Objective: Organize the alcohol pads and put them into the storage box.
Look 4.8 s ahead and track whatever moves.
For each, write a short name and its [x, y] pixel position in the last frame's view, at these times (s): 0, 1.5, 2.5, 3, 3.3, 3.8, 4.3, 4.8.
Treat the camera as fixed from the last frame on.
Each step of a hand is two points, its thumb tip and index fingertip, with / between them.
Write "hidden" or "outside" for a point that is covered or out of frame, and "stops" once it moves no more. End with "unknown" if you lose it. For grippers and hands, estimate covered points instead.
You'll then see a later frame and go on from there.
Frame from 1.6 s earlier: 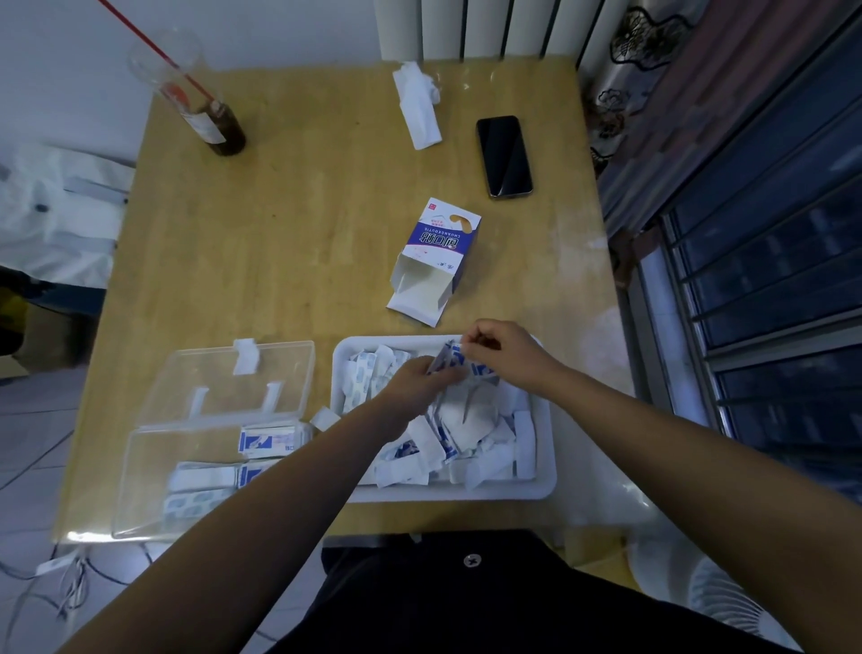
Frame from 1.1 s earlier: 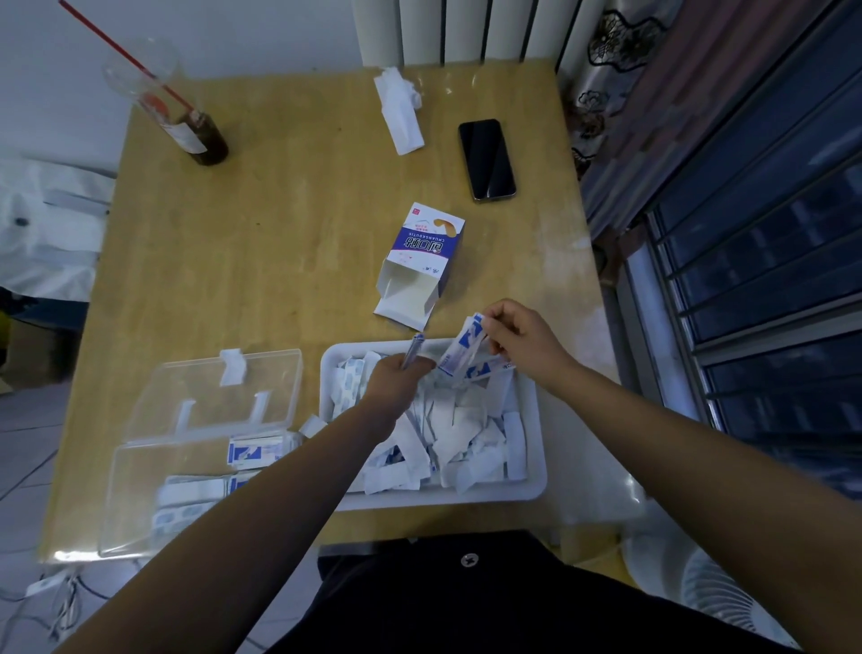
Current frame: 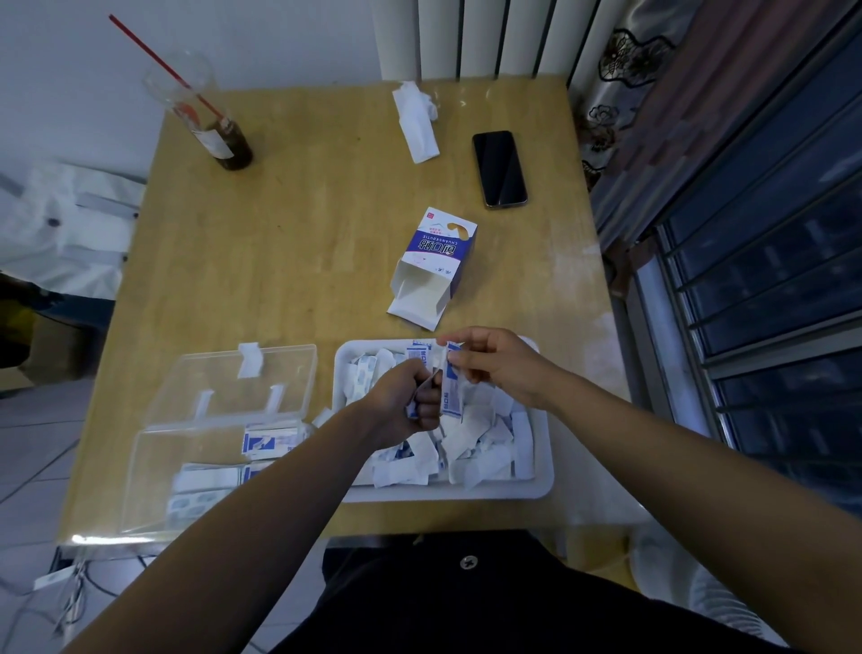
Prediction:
stack of blue-and-white packets: [419, 375] [420, 395] [432, 380] [429, 403] [423, 404] [383, 403] [249, 444] [193, 486]
left hand: [427, 390]/[430, 385] [432, 390]/[448, 401] [451, 358]/[445, 383] [443, 407]/[444, 421] [427, 404]/[427, 412] [385, 391]/[400, 401] [273, 423]/[271, 442] [243, 444]/[251, 451]
right hand: [450, 356]/[439, 345] [499, 360]/[487, 358] [444, 379]/[446, 375] [417, 381]/[424, 383] [430, 368]/[440, 383] [417, 379]/[406, 387] [314, 401]/[299, 397] [264, 431]/[255, 437]

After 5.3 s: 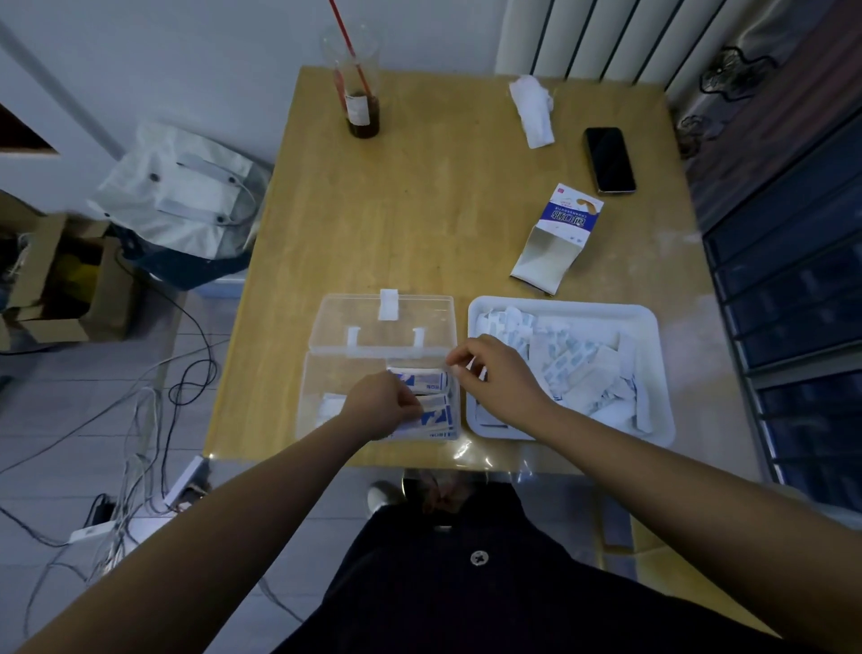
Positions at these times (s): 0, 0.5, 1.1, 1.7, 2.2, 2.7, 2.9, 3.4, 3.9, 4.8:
stack of pale blue patterned packets: hidden hidden hidden hidden hidden hidden [519, 359] [559, 347] [557, 343] [576, 350]
left hand: [418, 405]/[410, 414] [418, 411]/[417, 412] [488, 343]/[492, 338] [476, 347]/[477, 342] [487, 387]/[480, 354] [502, 349]/[510, 349] [508, 349]/[523, 341] [517, 329]/[492, 311] [511, 341]/[499, 317] [526, 366]/[511, 356]
right hand: [457, 365]/[449, 362] [461, 381]/[448, 373] [528, 349]/[535, 332] [533, 373]/[533, 334] [515, 357]/[518, 325] [555, 335]/[546, 328] [526, 342]/[518, 347] [560, 345]/[570, 352] [558, 344]/[569, 349] [581, 361]/[591, 364]

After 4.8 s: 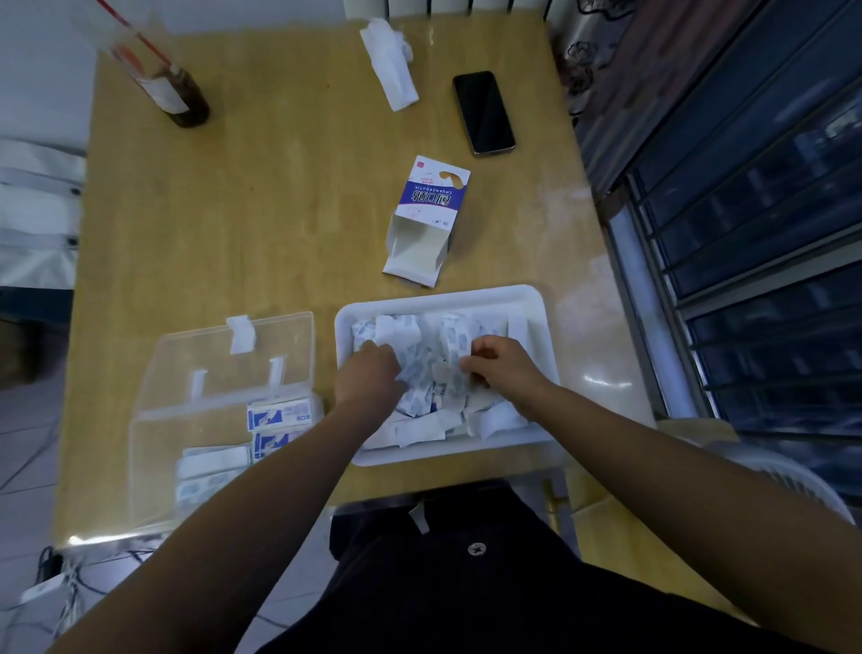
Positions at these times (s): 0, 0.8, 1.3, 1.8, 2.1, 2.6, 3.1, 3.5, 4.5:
stack of pale blue patterned packets: [455, 351] [444, 355] [439, 365] [454, 355] [464, 358] [467, 358] [442, 357] [423, 367] [359, 369]
left hand: [408, 375]/[392, 366] [423, 369]/[413, 388] [418, 374]/[422, 391] [426, 392]/[408, 361] [425, 393]/[421, 338] [418, 360]/[399, 367] [420, 359]/[431, 369] [424, 375]/[429, 380] [335, 377]/[348, 377]
right hand: [463, 361]/[471, 365] [447, 360]/[448, 353] [442, 369]/[445, 337] [461, 361]/[475, 371] [466, 368]/[481, 376] [474, 365]/[487, 373] [446, 361]/[445, 355] [429, 341]/[440, 333] [361, 348]/[358, 357]

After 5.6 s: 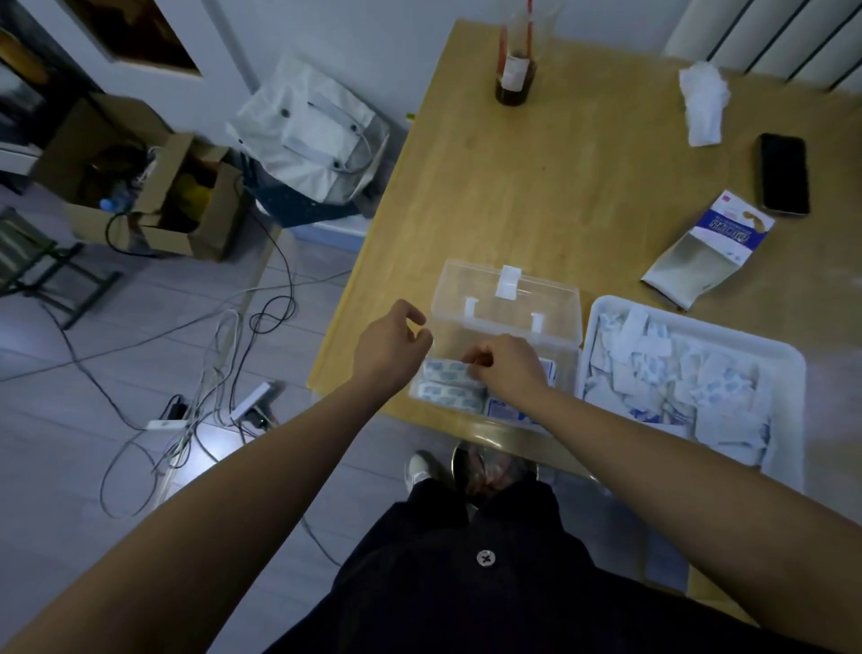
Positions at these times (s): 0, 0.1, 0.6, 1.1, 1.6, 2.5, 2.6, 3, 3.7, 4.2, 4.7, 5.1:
stack of pale blue patterned packets: [451, 372] [451, 373] [471, 377] [479, 383] [456, 377] stops
bunch of pale blue patterned packets: hidden hidden hidden hidden hidden [724, 359] [714, 358] [662, 340] [654, 339] [690, 337] [695, 339] [697, 344]
left hand: [425, 325]/[419, 318] [424, 325]/[421, 318] [457, 352]/[470, 351] [475, 345]/[473, 359] [652, 380]/[665, 358] [727, 373]/[721, 363] [716, 377]/[723, 381] [651, 348]/[666, 361] [643, 347]/[658, 360] [693, 344]/[685, 351] [687, 347]/[700, 358] [691, 354]/[707, 367]
right hand: [469, 367]/[464, 362] [471, 369]/[465, 365] [480, 369]/[471, 364] [563, 335]/[545, 331] [727, 383]/[744, 389] [729, 367]/[734, 354] [727, 361]/[731, 348] [710, 392]/[718, 368] [681, 366]/[690, 359] [711, 357]/[720, 357] [717, 361]/[714, 338] [709, 339]/[709, 336]

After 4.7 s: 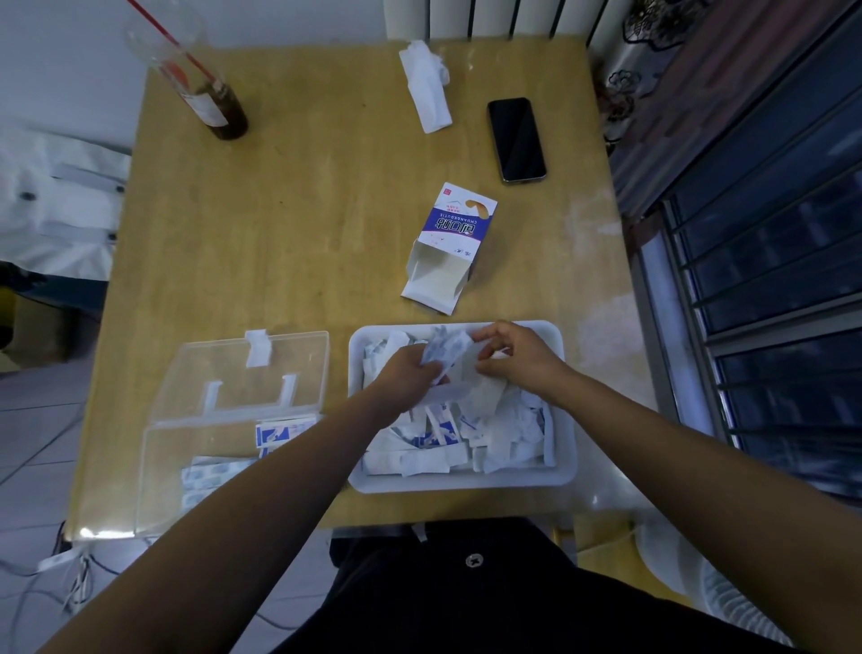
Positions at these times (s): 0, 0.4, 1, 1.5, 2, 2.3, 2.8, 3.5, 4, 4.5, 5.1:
bunch of pale blue patterned packets: [446, 351] [440, 360] [388, 346] [383, 386] [382, 376] [377, 389] [370, 384] [393, 369] [422, 376] [455, 375] [442, 394]
single blue-and-white packet: [443, 423] [443, 423] [443, 423] [424, 425] [423, 395] [466, 407] [459, 412] stops
left hand: [437, 364]/[447, 373] [437, 372]/[449, 384] [388, 347]/[404, 369] [423, 382]/[418, 408] [404, 380]/[406, 393] [379, 381]/[395, 387] [370, 389]/[380, 389] [403, 379]/[407, 388] [439, 387]/[436, 389] [465, 353]/[465, 375] [427, 360]/[444, 381]
right hand: [474, 364]/[470, 340] [453, 350]/[452, 347] [438, 397]/[448, 387] [435, 411]/[450, 412] [438, 397]/[438, 392] [470, 395]/[475, 401] [405, 358]/[417, 358] [463, 377]/[465, 373] [488, 397]/[498, 396] [492, 388]/[508, 393] [440, 404]/[441, 400]

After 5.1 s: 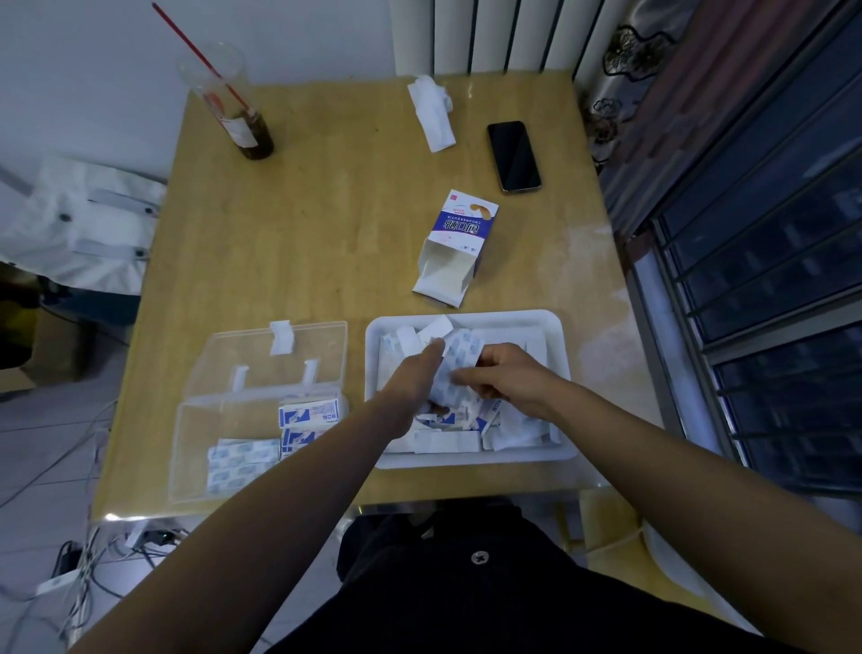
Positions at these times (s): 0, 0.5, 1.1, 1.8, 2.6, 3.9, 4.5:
bunch of pale blue patterned packets: [454, 369] [441, 371] [436, 368] [387, 385] [238, 407] [228, 427] [260, 425]
left hand: [440, 338]/[455, 358] [442, 343]/[456, 381] [420, 369]/[440, 365] [380, 373]/[380, 393] [215, 390]/[208, 418] [187, 421]/[179, 411] [256, 435]/[263, 435]
right hand: [452, 378]/[453, 375] [448, 369]/[449, 353] [448, 338]/[461, 357] [394, 356]/[396, 370] [260, 402]/[264, 390] [260, 432]/[249, 439] [318, 396]/[293, 395]

